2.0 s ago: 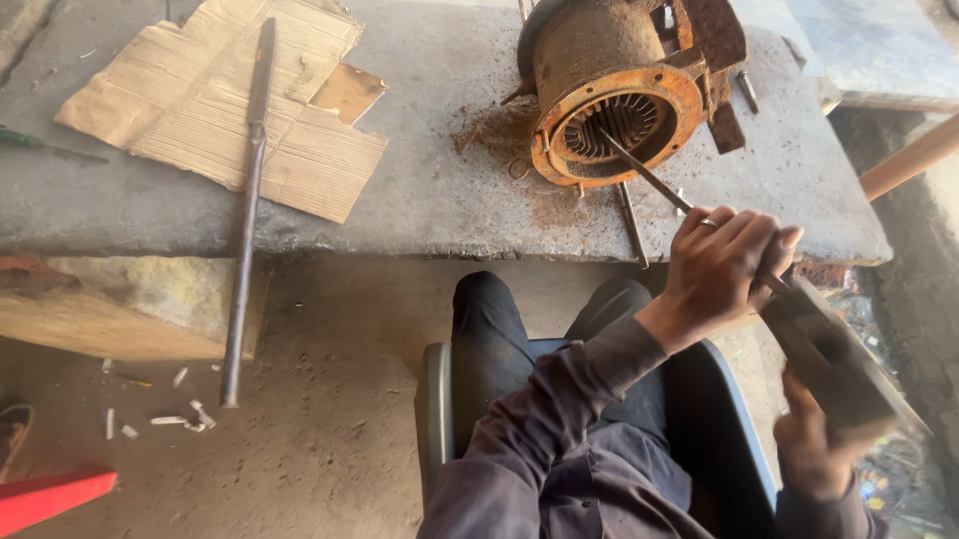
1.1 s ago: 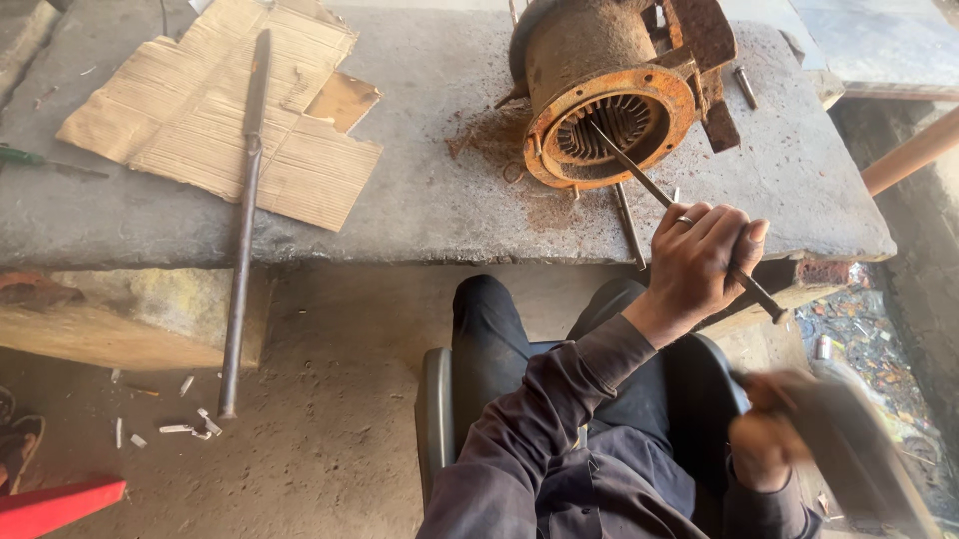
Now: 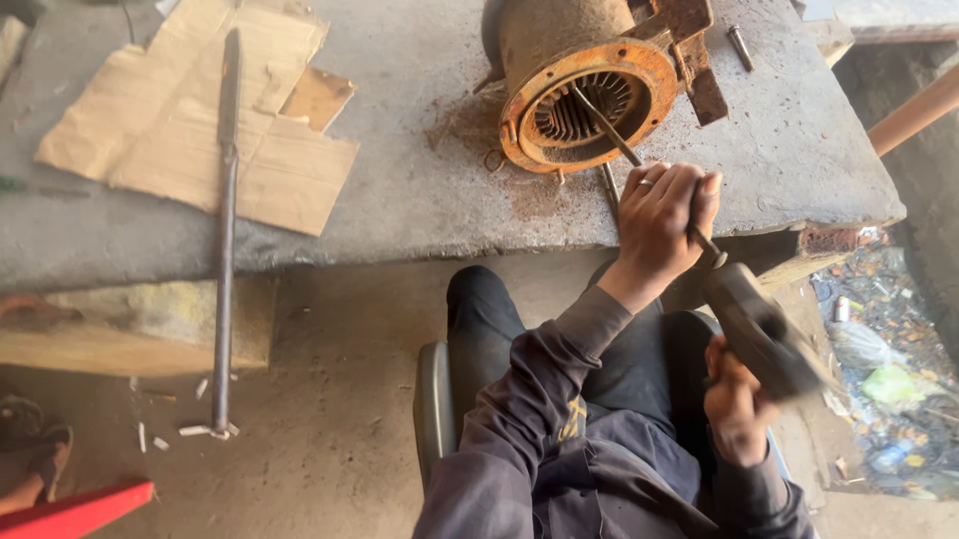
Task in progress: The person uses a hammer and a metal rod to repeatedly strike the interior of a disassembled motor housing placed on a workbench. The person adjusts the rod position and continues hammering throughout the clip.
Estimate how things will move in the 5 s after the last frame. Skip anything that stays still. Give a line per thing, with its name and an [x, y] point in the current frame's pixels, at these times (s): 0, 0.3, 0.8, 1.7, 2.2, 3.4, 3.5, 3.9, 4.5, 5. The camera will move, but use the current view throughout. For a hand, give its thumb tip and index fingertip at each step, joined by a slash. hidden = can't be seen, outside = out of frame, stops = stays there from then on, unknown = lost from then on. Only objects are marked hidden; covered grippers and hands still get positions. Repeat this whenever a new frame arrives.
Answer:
long flat metal rod with a flared end: [641, 169] [641, 170] [634, 162] [612, 176] [654, 333] [637, 323] [635, 322] [632, 326] [621, 303] [582, 339]
short-handled sledge hammer: [760, 344] [842, 447] [811, 442] [826, 397] [667, 335] [651, 338] stops
left hand: [721, 181]/[705, 200] [713, 182]/[696, 200] [704, 180]/[687, 197] [678, 223]/[665, 231] [756, 469]/[706, 450] [745, 448]/[705, 439] [743, 448]/[706, 439] [737, 446]/[719, 438] [697, 456]/[667, 391] [603, 473]/[602, 470]
right hand: [758, 360]/[738, 358] [836, 467]/[807, 391] [770, 398]/[733, 342] [827, 413]/[766, 395] [666, 341]/[652, 354] [632, 348]/[629, 355] [632, 347]/[629, 353] [629, 349]/[641, 359] stops

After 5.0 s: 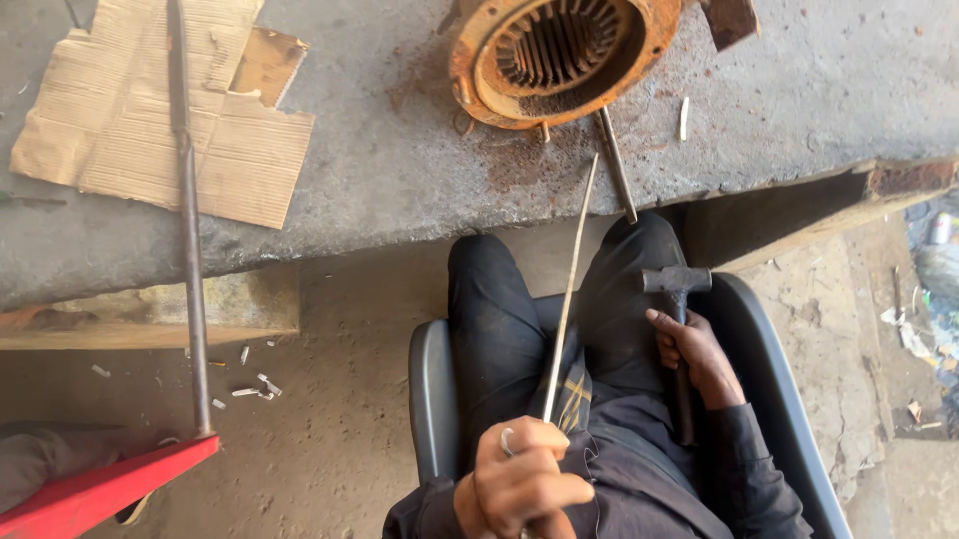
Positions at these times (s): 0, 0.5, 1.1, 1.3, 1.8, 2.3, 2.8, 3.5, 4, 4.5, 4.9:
long flat metal rod with a flared end: [560, 337] [529, 331] [567, 340] [567, 327] [591, 291] [594, 274] [599, 277] [722, 230] [638, 252] [640, 244] [650, 242]
left hand: [574, 498]/[578, 490] [530, 537]/[544, 464] outside/[578, 490] outside/[580, 461] [584, 535]/[595, 423] [608, 503]/[605, 400] [614, 521]/[612, 412] [844, 426]/[821, 349] [723, 421]/[691, 391] [717, 459]/[705, 391] [724, 453]/[708, 390]
right hand: [647, 309]/[661, 320] [648, 307]/[662, 320] [646, 305]/[661, 319] [646, 305]/[661, 319] [648, 307]/[662, 320] [649, 308]/[663, 320] [649, 307]/[661, 320] [655, 342]/[664, 346] [654, 329]/[657, 329] [655, 327]/[655, 324] [658, 334]/[654, 328]

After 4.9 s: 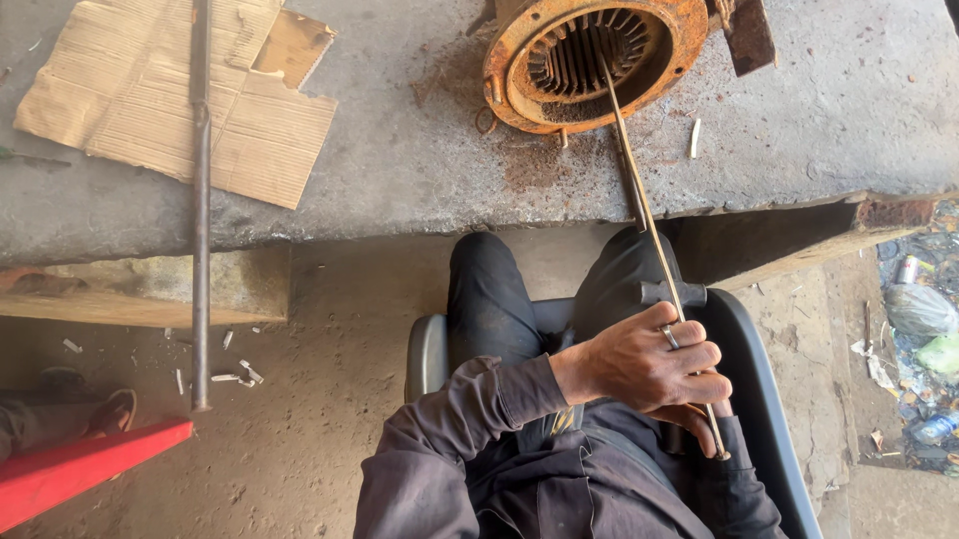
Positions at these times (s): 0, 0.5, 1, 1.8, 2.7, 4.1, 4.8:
long flat metal rod with a flared end: [658, 250] [648, 254] [646, 266] [644, 254] [676, 258] stops
short-handled sledge hammer: [679, 299] [677, 304] [676, 307] [676, 306] [671, 297] outside outside
left hand: [716, 454]/[704, 393] [702, 443]/[679, 390] [696, 448]/[667, 403] [705, 432]/[676, 397] [748, 448]/[719, 384] [742, 419]/[723, 359] [736, 412]/[717, 351]
right hand: [652, 343]/[648, 337] [654, 331]/[645, 324] [654, 332]/[645, 331] [658, 330]/[649, 322] [673, 348]/[663, 342] outside [769, 534]/[799, 521]

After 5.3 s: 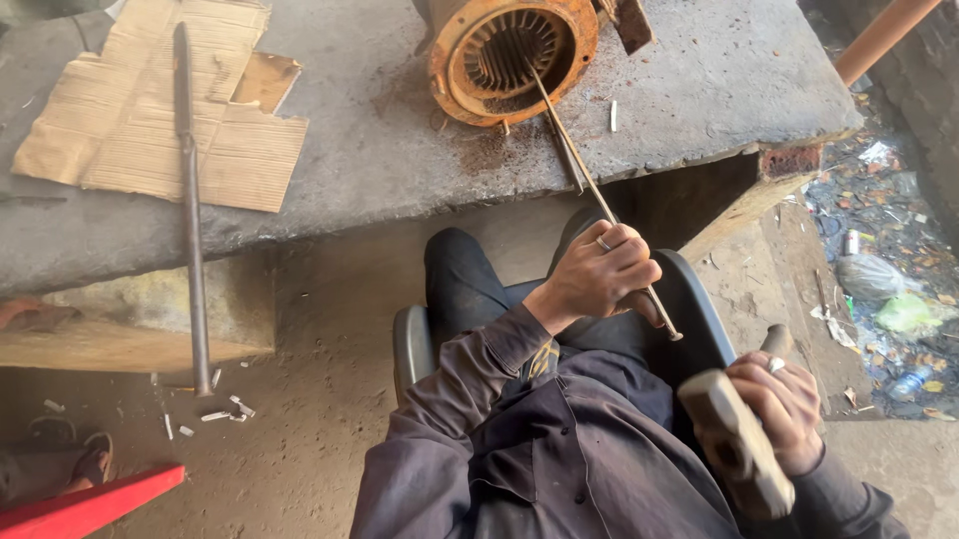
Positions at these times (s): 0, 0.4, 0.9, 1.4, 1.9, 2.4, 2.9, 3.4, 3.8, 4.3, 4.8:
long flat metal rod with a flared end: [599, 198] [599, 198] [596, 198] [595, 194] [596, 195] [592, 193] [593, 192] [591, 189] [586, 185] stops
short-handled sledge hammer: [740, 434] [751, 417] [743, 401] [746, 397] [752, 400] [723, 394] [744, 404] [705, 375] [699, 371] [715, 398] [709, 386]
left hand: [666, 319]/[646, 273] [665, 320]/[645, 274] [662, 321]/[641, 273] [662, 318]/[642, 273] [660, 315]/[639, 272] [654, 314]/[636, 267] [654, 309]/[635, 264] [652, 305]/[633, 260] [643, 287]/[629, 246] [637, 286]/[618, 239] [635, 279]/[614, 230]
right hand: [702, 399]/[719, 379] [694, 398]/[726, 374] [695, 393]/[724, 370] [703, 382]/[734, 353] [697, 389]/[731, 363] [689, 383]/[711, 362] [685, 388]/[716, 367] [677, 375]/[698, 357] [671, 366]/[695, 351] stops

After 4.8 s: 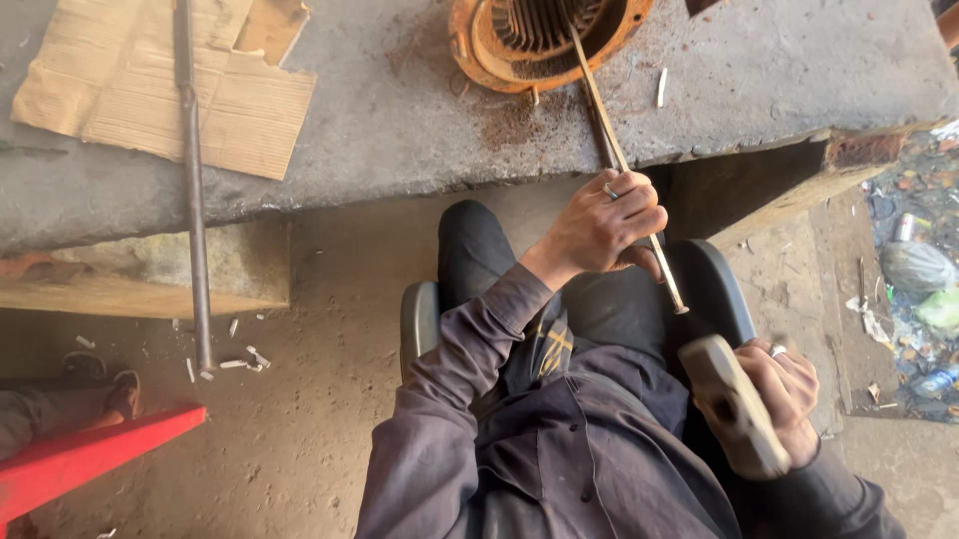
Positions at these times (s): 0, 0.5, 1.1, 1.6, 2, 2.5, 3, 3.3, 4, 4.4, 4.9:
long flat metal rod with a flared end: [622, 165] [621, 157] [620, 154] [615, 156] [617, 154] [620, 150] [618, 144] [619, 143] [618, 138] [617, 138] [607, 127]
short-handled sledge hammer: [736, 404] [715, 355] [711, 347] [714, 381] [723, 370] [735, 376] [735, 373] [744, 376] [719, 341] [722, 352] [724, 344]
left hand: [668, 280]/[650, 223] [669, 267]/[650, 213] [665, 263]/[648, 210] [653, 267]/[639, 212] [658, 266]/[642, 208] [665, 257]/[649, 201] [660, 253]/[644, 196] [661, 249]/[645, 192] [658, 236]/[645, 179] [653, 230]/[644, 182] [642, 229]/[628, 174]
right hand: [696, 382]/[718, 362] [685, 364]/[714, 352] [683, 359]/[710, 343] [679, 364]/[696, 345] [685, 365]/[713, 338] [688, 367]/[718, 340] [683, 359]/[716, 329] [700, 362]/[731, 324] [684, 348]/[719, 315] [677, 342]/[713, 306] [683, 343]/[713, 306]

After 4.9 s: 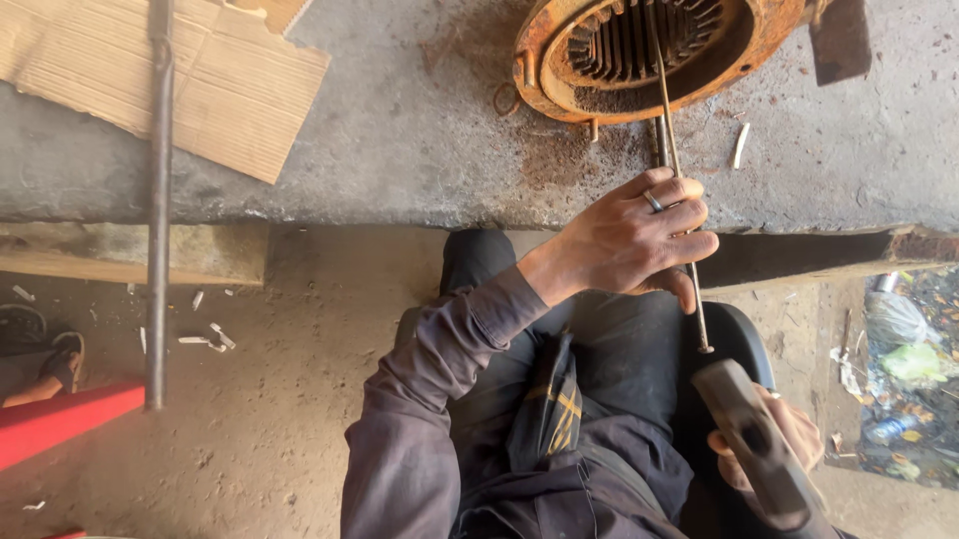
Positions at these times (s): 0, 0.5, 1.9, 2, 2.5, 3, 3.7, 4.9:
long flat metal rod with a flared end: [679, 187] [680, 185] [656, 216] [650, 214] [661, 208] [650, 313] [473, 260] [479, 230]
short-handled sledge hammer: [754, 440] [731, 423] [684, 405] [686, 402] [669, 405] [655, 419] [637, 406] [635, 402]
left hand: [699, 315]/[693, 246] [698, 309]/[692, 234] [688, 314]/[702, 304] [668, 315]/[691, 308] [686, 310]/[701, 304] [695, 436]/[692, 409] [405, 339]/[436, 320] [329, 345]/[416, 288]
right hand: [706, 427]/[746, 393] [686, 415]/[727, 394] [667, 420]/[667, 408] [668, 420]/[669, 402] [656, 421]/[670, 435] [639, 427]/[642, 412] [628, 422]/[652, 444] [624, 418]/[646, 437]

